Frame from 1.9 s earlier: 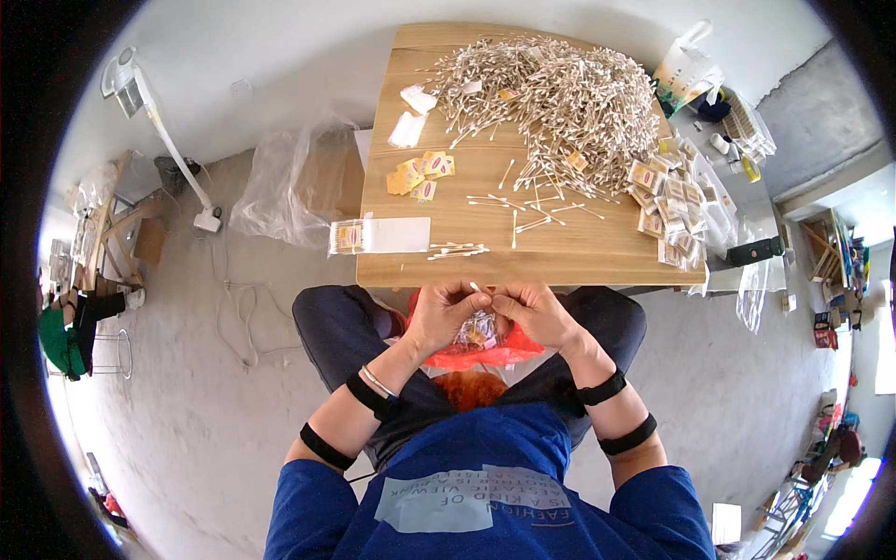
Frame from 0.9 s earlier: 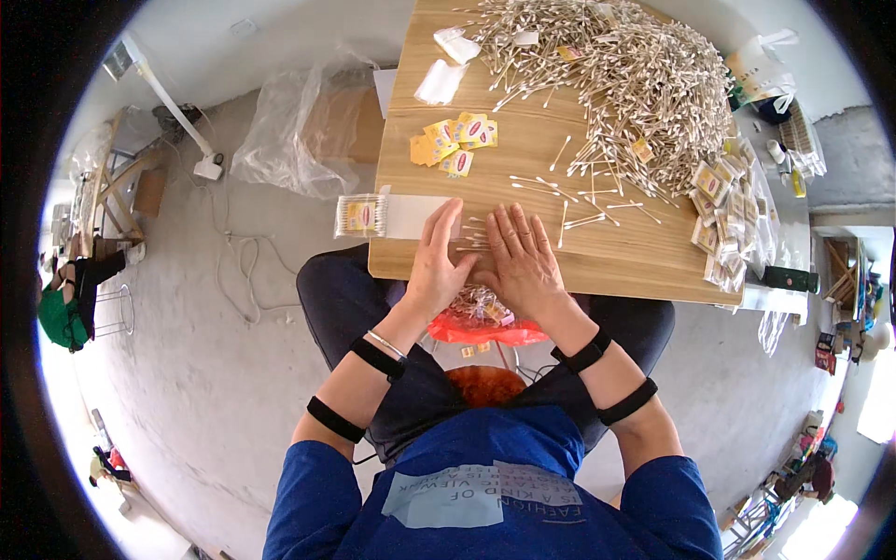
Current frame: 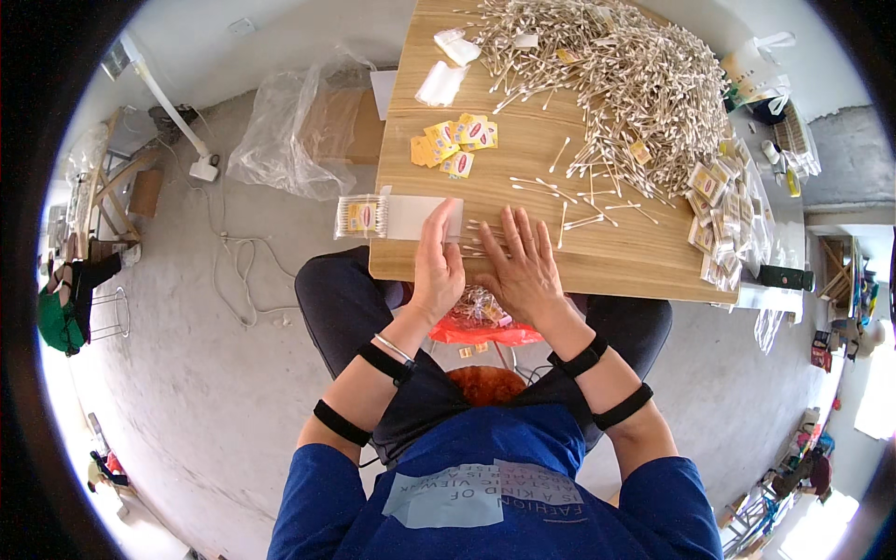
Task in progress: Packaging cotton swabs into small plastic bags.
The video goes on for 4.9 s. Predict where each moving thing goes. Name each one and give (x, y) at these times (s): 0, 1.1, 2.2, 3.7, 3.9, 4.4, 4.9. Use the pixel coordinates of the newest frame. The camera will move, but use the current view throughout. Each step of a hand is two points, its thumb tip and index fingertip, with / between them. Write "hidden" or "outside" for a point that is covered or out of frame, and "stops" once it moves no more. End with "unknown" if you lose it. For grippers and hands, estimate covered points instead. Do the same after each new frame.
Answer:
left hand: (449, 247)/(452, 202) (453, 212)/(450, 185) (452, 208)/(461, 181) stops
right hand: (477, 278)/(486, 224) (480, 248)/(498, 190) (508, 238)/(494, 215) (501, 257)/(498, 234) (504, 256)/(503, 231) (506, 259)/(507, 251) (499, 247)/(511, 205)

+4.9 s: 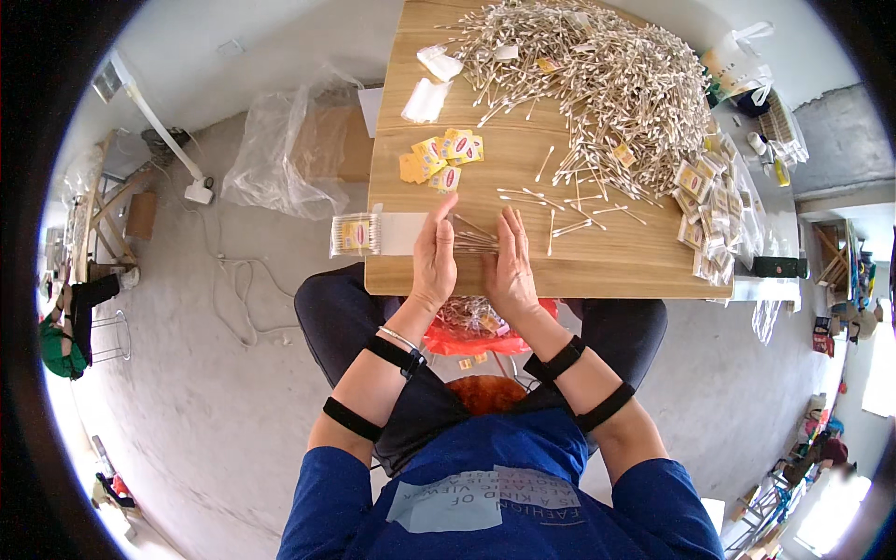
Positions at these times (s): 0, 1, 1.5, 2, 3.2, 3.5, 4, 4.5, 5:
bunch of cotton swabs: (476, 238) (460, 235) (468, 243) (462, 235) (451, 234) (450, 240) (459, 240) stops
left hand: (444, 220)/(452, 197) (427, 219)/(441, 197) (424, 218)/(433, 196) (440, 232)/(449, 205) (424, 232)/(433, 203) (421, 231)/(429, 203) (425, 236)/(430, 208) (420, 232)/(426, 205) (414, 218)/(421, 193)
right hand: (490, 258)/(500, 216) (459, 258)/(477, 210) (481, 266)/(504, 215) (467, 254)/(482, 206) (450, 257)/(466, 210) (461, 259)/(470, 211) (493, 230)/(500, 186) (494, 209)/(486, 202) (475, 212)/(470, 205)

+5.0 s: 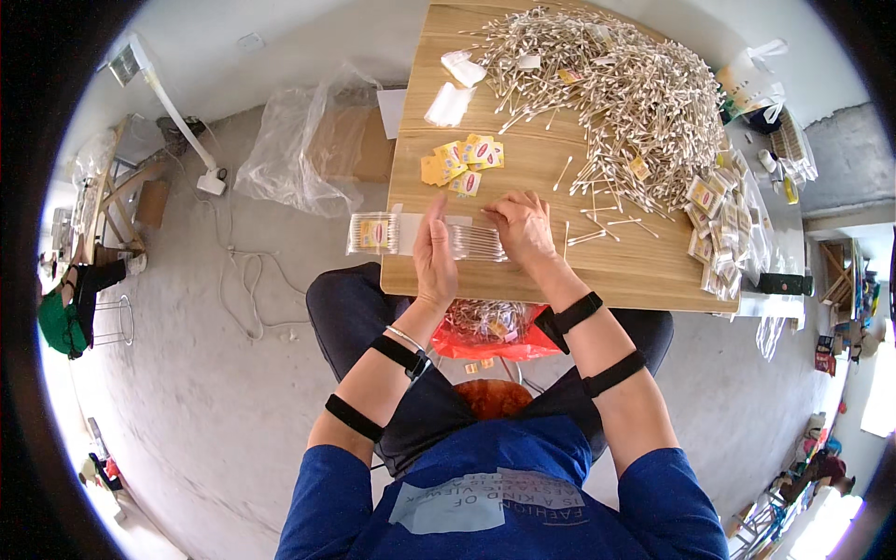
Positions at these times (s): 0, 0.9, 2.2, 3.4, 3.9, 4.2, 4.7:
bunch of cotton swabs: (477, 244) (477, 244) (465, 240) (468, 239) (464, 238) (461, 237) (468, 238)
right hand: (492, 217)/(486, 211) (511, 227)/(517, 205) (461, 272)/(481, 223) (469, 267)/(487, 204) (455, 264)/(483, 214) (451, 262)/(478, 215) (485, 259)/(514, 209)

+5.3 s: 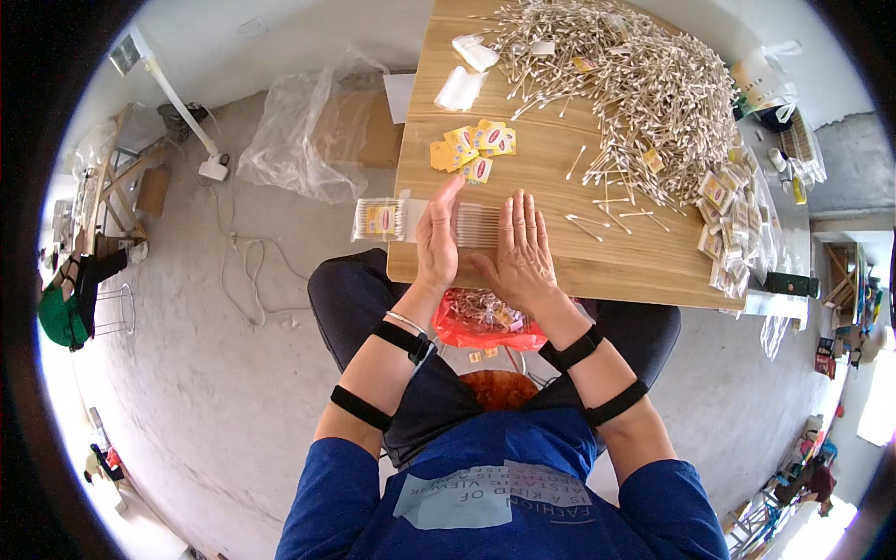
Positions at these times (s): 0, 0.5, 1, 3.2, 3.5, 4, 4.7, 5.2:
left hand: (433, 200)/(458, 177) (452, 223)/(458, 203) (488, 270)/(481, 238) (498, 246)/(478, 214) (480, 241)/(471, 203) (478, 241)/(480, 201) (466, 217)/(454, 186) (435, 208)/(452, 184)
right hand: (473, 255)/(510, 201) (471, 255)/(493, 202) (486, 247)/(493, 201) (483, 245)/(491, 202) (479, 247)/(492, 201) (473, 250)/(492, 201) (467, 254)/(490, 209) (453, 254)/(481, 210)

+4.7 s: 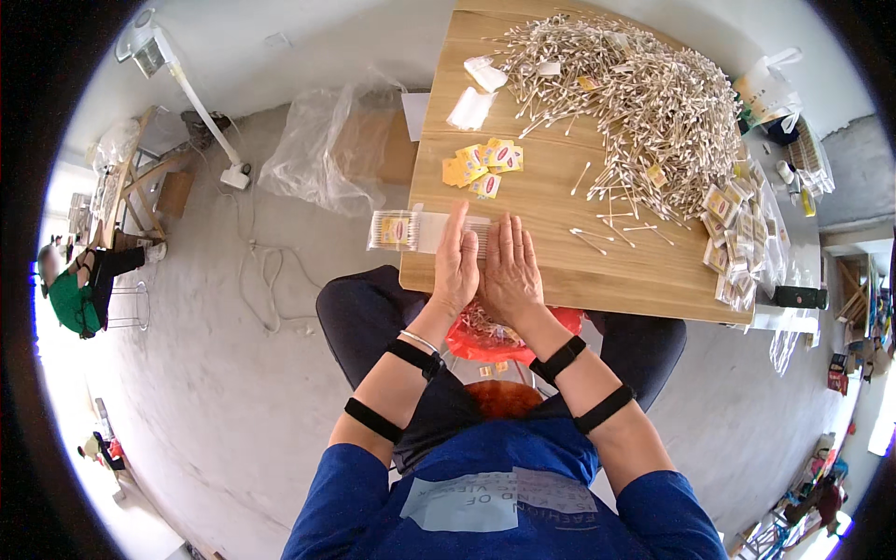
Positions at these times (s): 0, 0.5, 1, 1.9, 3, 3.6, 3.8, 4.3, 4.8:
bunch of cotton swabs: (482, 238) (472, 239) (468, 239) (467, 239) hidden (465, 238) (460, 238) (458, 238) (452, 237)
left hand: (473, 231)/(463, 202) (444, 221)/(461, 200) (441, 223)/(459, 203) (453, 236)/(448, 234) (448, 325)/(451, 321) (449, 226)/(451, 202) (436, 222)/(446, 201) (436, 223)/(447, 203) (390, 220)/(383, 196)

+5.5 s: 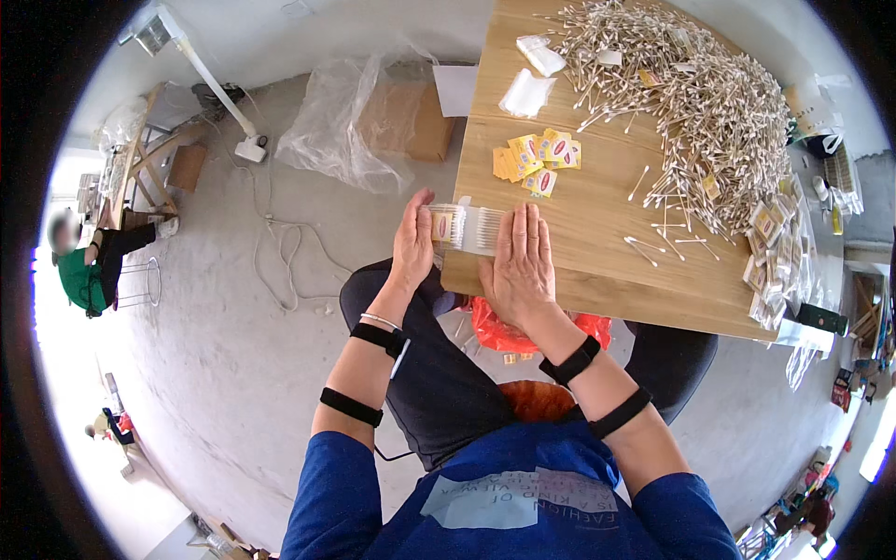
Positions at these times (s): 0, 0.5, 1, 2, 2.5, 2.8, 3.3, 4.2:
bunch of cotton swabs: (490, 230) (471, 229) (468, 227) (469, 223) (444, 223) stops
left hand: (425, 208)/(427, 190) (423, 207)/(433, 193) (424, 207)/(435, 193) (416, 208)/(433, 187) (409, 215)/(431, 187) (413, 214)/(430, 187) (420, 215)/(409, 192) (567, 266)/(570, 256)
right hand: (485, 262)/(515, 214) (456, 264)/(486, 212) (456, 257)/(486, 209) (470, 232)/(505, 189) (449, 230)/(475, 183) (445, 231)/(470, 182) (609, 257)/(627, 230) (652, 230)/(668, 216)

